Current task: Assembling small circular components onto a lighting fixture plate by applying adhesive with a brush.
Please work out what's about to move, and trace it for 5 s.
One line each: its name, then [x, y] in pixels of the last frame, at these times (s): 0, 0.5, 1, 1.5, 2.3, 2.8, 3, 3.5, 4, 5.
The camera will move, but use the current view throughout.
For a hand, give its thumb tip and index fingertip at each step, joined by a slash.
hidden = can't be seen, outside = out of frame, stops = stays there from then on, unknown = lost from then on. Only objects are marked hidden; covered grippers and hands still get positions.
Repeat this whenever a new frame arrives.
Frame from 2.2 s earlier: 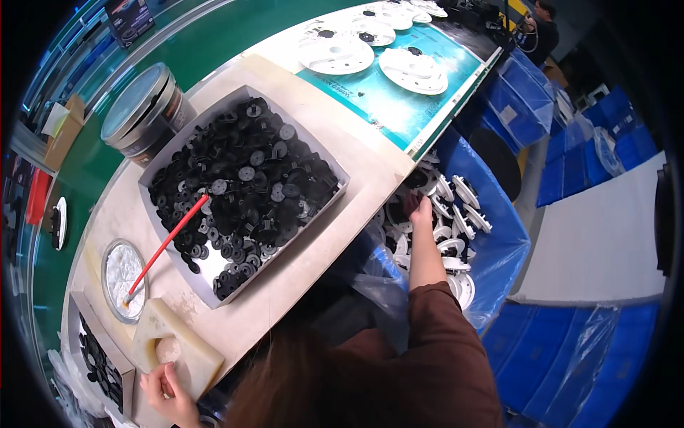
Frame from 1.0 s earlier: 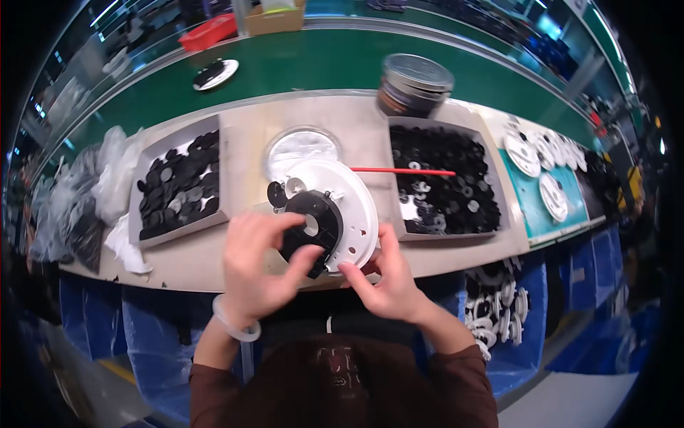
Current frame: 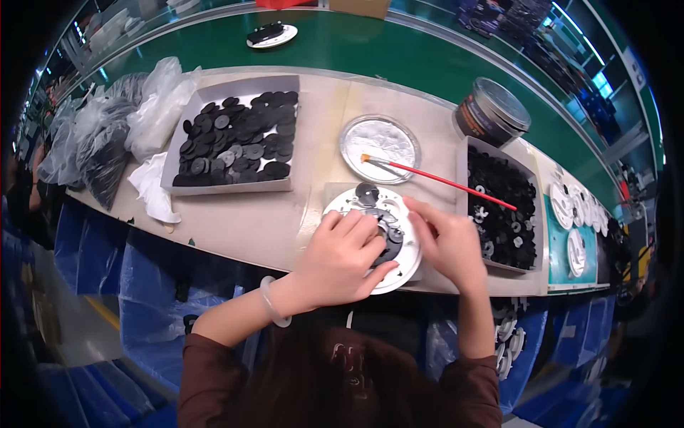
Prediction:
large black gear disc: hidden hidden hidden [362, 141] [392, 206] stops
left hand: [390, 265]/[373, 252] [393, 267]/[379, 252] [390, 268]/[379, 251] [382, 266]/[374, 244] [378, 263]/[391, 214] [379, 264]/[390, 219] [378, 263]/[391, 217] [383, 265]/[394, 220] [381, 265]/[389, 221] [371, 260]/[384, 221]
right hand: [414, 216]/[409, 199] [295, 151]/[278, 144] [292, 147]/[285, 143] [353, 157]/[346, 150] [397, 207]/[402, 227] [394, 207]/[402, 218] [394, 206]/[402, 215] [399, 207]/[402, 213] [395, 206]/[402, 218] [522, 232]/[524, 226]

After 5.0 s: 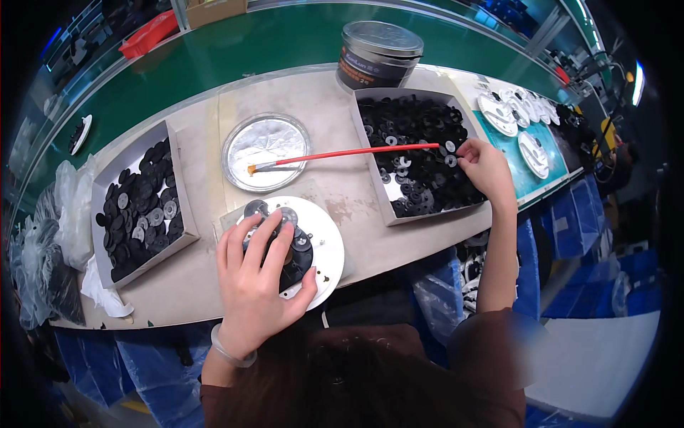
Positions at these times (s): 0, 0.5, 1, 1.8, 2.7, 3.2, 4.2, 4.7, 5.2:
small black gear disc: hidden hidden [472, 149] [304, 234] [304, 235] stops
small black gear disc: hidden hidden hidden hidden hidden hidden [414, 191] [333, 203] [302, 226]
right hand: [465, 161]/[465, 154] [454, 164]/[451, 152] [480, 132]/[478, 125] [306, 224]/[296, 228] [307, 228]/[299, 228] [414, 173]/[409, 180] [420, 186]/[420, 186] [343, 205]/[341, 201] [314, 224]/[322, 224]

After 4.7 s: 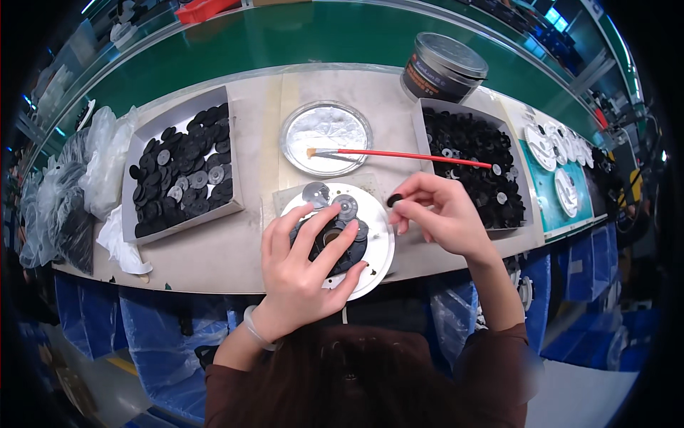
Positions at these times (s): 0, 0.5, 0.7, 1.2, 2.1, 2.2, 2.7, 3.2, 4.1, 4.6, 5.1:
red-handled brush: [401, 154] [401, 154] [401, 154] [403, 156] [395, 136] [395, 135] [427, 120] [420, 179] [447, 144] [471, 185] [475, 246]
small black gear disc: [394, 200] [357, 216] [356, 217] [359, 229] stops
left hand: [350, 262]/[354, 229] [352, 266]/[355, 236] [354, 266]/[356, 240] [359, 268]/[357, 238] [361, 266]/[359, 236] [361, 266]/[359, 236] [360, 267]/[357, 237] [356, 267]/[356, 235] [354, 265]/[355, 233] [353, 267]/[351, 239] [353, 266]/[349, 242]
right hand: [399, 204]/[397, 201] [366, 218]/[374, 219] [364, 222]/[376, 223] [472, 168]/[469, 144] [368, 134]/[363, 129] [373, 134]/[368, 130] [461, 105]/[445, 114] [415, 170]/[401, 168] [442, 141]/[430, 141] [516, 184]/[500, 181] [493, 267]/[484, 251]

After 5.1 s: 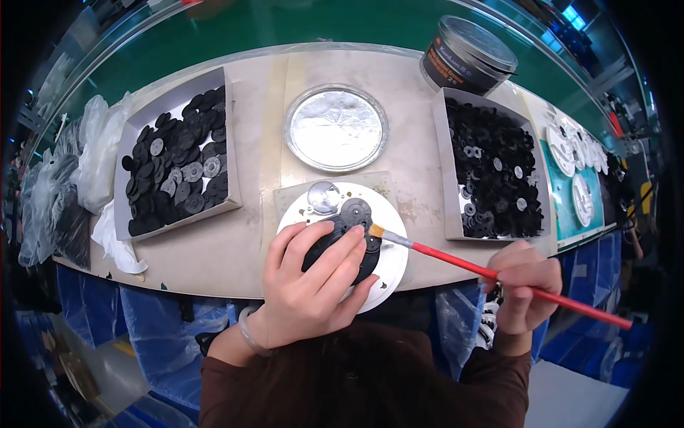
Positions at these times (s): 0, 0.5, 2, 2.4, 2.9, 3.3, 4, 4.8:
white round fixture plate with black housing: [343, 246] [337, 247] [353, 237] [355, 233] [303, 70] [256, 32] [164, 56] [164, 56]
red-handled brush: [500, 277] [504, 257] [466, 145] [447, 157] [460, 160] stops
left hand: [360, 274]/[357, 249] [356, 276]/[355, 250] [358, 275]/[349, 249] [358, 283]/[346, 258] [296, 68]/[285, 61] [251, 25]/[251, 10] [249, 165]/[258, 122] [289, 240]/[294, 234]
right hand: [514, 299]/[505, 275] [525, 276]/[509, 259] [498, 136]/[480, 135] [545, 164]/[525, 152] [559, 215]/[571, 195] [586, 281]/[580, 246] [555, 272]/[555, 256] [464, 294]/[469, 289]

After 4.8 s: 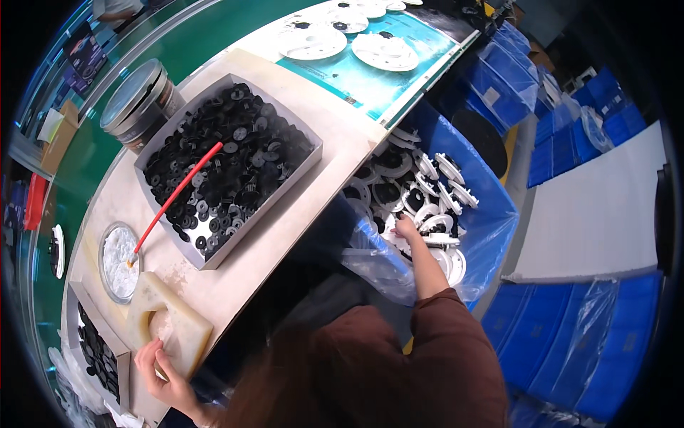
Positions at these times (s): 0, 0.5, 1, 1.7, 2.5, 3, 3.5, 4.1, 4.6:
white round fixture plate with black housing: hidden hidden hidden [322, 237] [156, 324] [171, 334] stops
left hand: [158, 351]/[158, 344] [165, 349]/[169, 347] [172, 355]/[174, 353] [175, 354]/[173, 349] [182, 335]/[160, 328] [187, 337]/[171, 339] [190, 331]/[173, 332] stops
right hand: [397, 223]/[399, 213] [362, 199]/[359, 193] [359, 195]/[358, 185] [368, 196]/[352, 194] [179, 287]/[164, 269] [183, 287]/[158, 282] [111, 309]/[104, 306] [115, 322]/[116, 321] [80, 310]/[88, 302]

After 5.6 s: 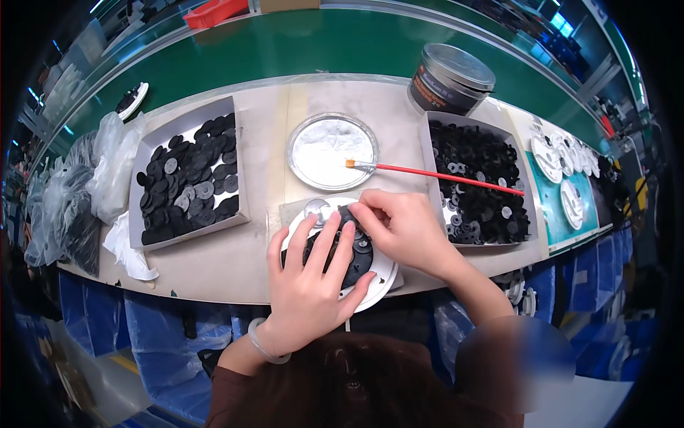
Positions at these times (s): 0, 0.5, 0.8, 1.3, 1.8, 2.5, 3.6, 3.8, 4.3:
small black gear disc: hidden hidden hidden hidden hidden [448, 227] [365, 239] stops
left hand: [360, 275]/[350, 229] [362, 277]/[347, 233] [361, 276]/[350, 232] [354, 276]/[342, 235] [353, 272]/[342, 233] [358, 275]/[342, 240] [362, 277]/[340, 254] [361, 277]/[340, 249] [357, 277]/[356, 243]
right hand: [357, 208]/[366, 214] [356, 213]/[368, 221] [408, 192]/[415, 205] [526, 206]/[526, 193] [512, 194]/[509, 184] [452, 217]/[445, 212] [367, 233]/[360, 229] [382, 228]/[377, 220] [470, 227]/[468, 214]

